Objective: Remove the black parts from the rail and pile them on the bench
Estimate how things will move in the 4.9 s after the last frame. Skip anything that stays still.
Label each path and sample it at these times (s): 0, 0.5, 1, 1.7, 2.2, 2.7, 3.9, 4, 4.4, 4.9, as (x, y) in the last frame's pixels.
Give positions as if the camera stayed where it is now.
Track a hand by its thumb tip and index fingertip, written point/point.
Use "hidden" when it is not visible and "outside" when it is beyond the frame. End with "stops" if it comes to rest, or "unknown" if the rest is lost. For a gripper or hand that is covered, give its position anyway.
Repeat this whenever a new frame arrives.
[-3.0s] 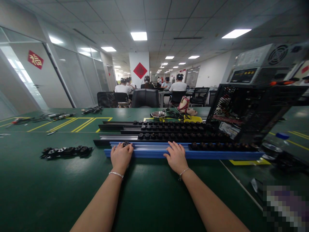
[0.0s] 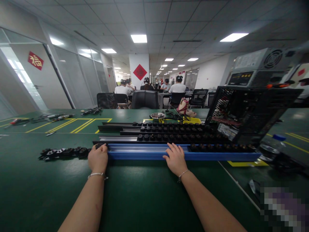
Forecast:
black plastic clip: (99, 146) (95, 149) (91, 151) stops
black plastic clip: (191, 148) (191, 148) (191, 148) hidden hidden (190, 146) (182, 146) (181, 146) (179, 146) (177, 148)
right hand: (165, 156)/(165, 154) (164, 156)/(165, 154) (164, 156)/(165, 153) (178, 147)/(180, 138) (183, 147)/(185, 140) (185, 148)/(188, 140) (182, 148)/(180, 141) (182, 149)/(179, 141) (180, 149)/(177, 143) (178, 149)/(175, 145)

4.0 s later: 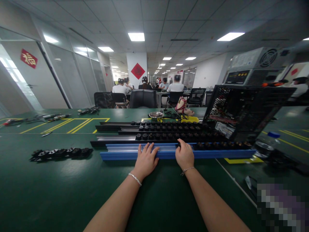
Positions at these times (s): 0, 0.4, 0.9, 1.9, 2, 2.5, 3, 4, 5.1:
black plastic clip: (180, 144) (178, 145) (176, 146) (169, 147) (168, 147) (165, 147) (162, 147) (161, 147) (157, 147)
left hand: (158, 158)/(159, 148) (158, 158)/(158, 149) (157, 158)/(160, 150) (160, 162)/(166, 150) (160, 162)/(166, 150) (160, 161)/(166, 150) (161, 162)/(164, 150) (161, 162)/(164, 150) (163, 158)/(161, 146)
right hand: (180, 147)/(177, 140) (178, 147)/(176, 141) (177, 147)/(174, 143) (174, 147)/(170, 144) (174, 147)/(170, 144) (170, 148)/(166, 144) (166, 149)/(164, 145) (166, 149)/(164, 145) (161, 151)/(159, 145)

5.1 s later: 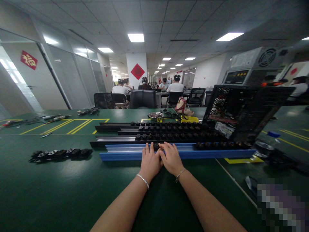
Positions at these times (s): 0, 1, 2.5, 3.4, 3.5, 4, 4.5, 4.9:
black plastic clip: (156, 147) (150, 147) (143, 146) (139, 145) (138, 145) (134, 145) (131, 144) (128, 144)
left hand: (162, 158)/(161, 147) (158, 152)/(155, 147) (147, 150)/(148, 146) (142, 150)/(144, 146) (142, 149)/(143, 146) (137, 148)/(139, 146) (134, 148)/(136, 146) (131, 148)/(134, 146)
right hand: (161, 151)/(158, 146) (161, 155)/(164, 153) stops

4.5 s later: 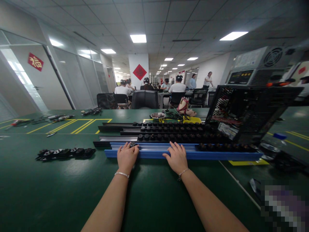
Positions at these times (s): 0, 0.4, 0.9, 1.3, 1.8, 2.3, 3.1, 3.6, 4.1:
black plastic clip: (133, 144) (130, 144) (128, 144) (126, 144) (123, 144) (120, 144) (117, 144) (113, 145) (111, 145)
left hand: (136, 148)/(138, 146) (134, 148)/(137, 146) (131, 147)/(134, 146) (129, 147)/(133, 146) (126, 146)/(129, 145) (124, 146)/(127, 145) (120, 145)/(121, 144) (117, 145)/(120, 146) (116, 146)/(119, 146)

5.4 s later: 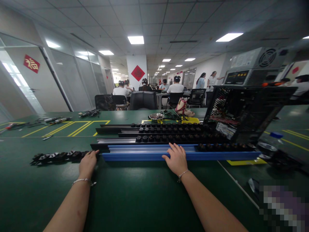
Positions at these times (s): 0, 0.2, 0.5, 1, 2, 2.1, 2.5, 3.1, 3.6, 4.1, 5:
black plastic clip: (198, 148) (198, 148) (198, 148) (198, 148) (194, 146) (194, 146) (193, 146) (194, 147) (191, 147) (189, 147) (185, 148)
right hand: (164, 155)/(166, 154) (164, 156)/(167, 155) (163, 156)/(167, 155) (174, 149)/(174, 144) (191, 148)/(190, 143) (191, 149)/(189, 143) (192, 149)/(189, 143) (191, 149)/(196, 146) (188, 148)/(193, 147) (185, 148)/(189, 148) (181, 147)/(186, 148)

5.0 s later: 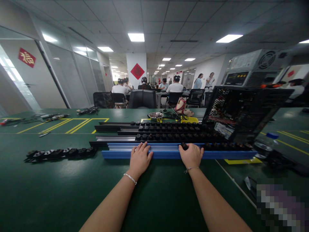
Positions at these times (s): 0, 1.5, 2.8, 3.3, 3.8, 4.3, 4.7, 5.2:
black plastic clip: (184, 146) (178, 147) (167, 147) (165, 147) (163, 146) (162, 147) (160, 146) (157, 147)
left hand: (152, 152)/(151, 147) (156, 159)/(158, 148) (155, 160)/(160, 150) stops
right hand: (181, 146)/(185, 147) (175, 146)/(178, 147) (170, 148)/(168, 147) (168, 149)/(166, 146) (166, 149)/(165, 146) (164, 149)/(164, 148) (164, 149)/(162, 148) (162, 150)/(160, 148)

